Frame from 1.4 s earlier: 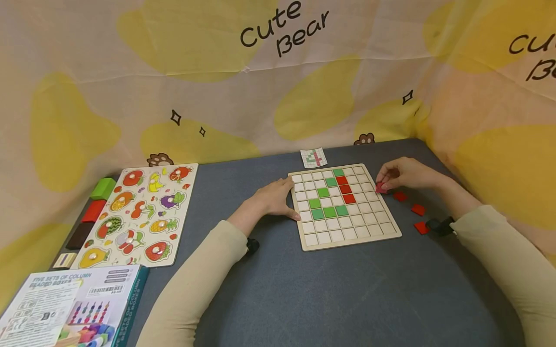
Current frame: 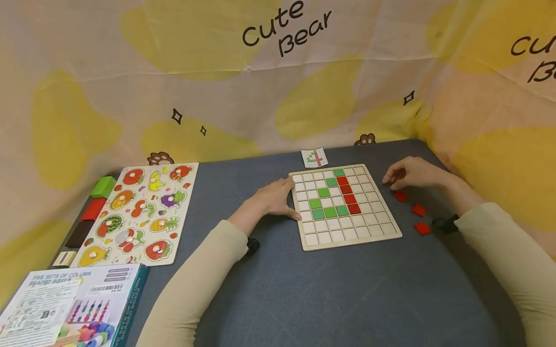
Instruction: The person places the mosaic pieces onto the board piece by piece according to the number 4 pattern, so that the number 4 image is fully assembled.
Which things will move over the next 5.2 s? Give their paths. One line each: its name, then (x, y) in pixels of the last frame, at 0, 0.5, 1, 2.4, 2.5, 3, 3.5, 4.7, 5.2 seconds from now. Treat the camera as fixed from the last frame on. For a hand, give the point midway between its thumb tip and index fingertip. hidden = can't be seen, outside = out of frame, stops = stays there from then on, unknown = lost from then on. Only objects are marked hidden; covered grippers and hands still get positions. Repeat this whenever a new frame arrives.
red square mosaic tile: (400, 197) (401, 196) (400, 195) (357, 220) stops
red square mosaic tile: (420, 210) (420, 210) (420, 210) (420, 210) (420, 210) (420, 210) (417, 210) (390, 210) (361, 229)
right hand: (384, 187) (398, 196) (397, 196) (356, 219) (356, 219) (393, 205) (417, 211) (388, 210) (361, 228)

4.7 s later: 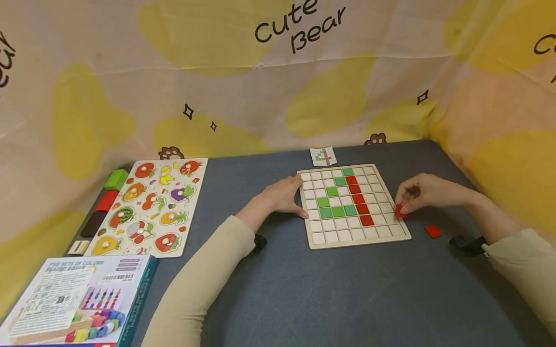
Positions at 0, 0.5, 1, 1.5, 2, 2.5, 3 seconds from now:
red square mosaic tile: (400, 211) (370, 230) stops
red square mosaic tile: (433, 231) (433, 231) (433, 231) (433, 231) (432, 229) (397, 199) (375, 204)
right hand: (398, 211) (370, 228) (377, 225) (425, 226) (431, 229) (395, 200) (372, 203)

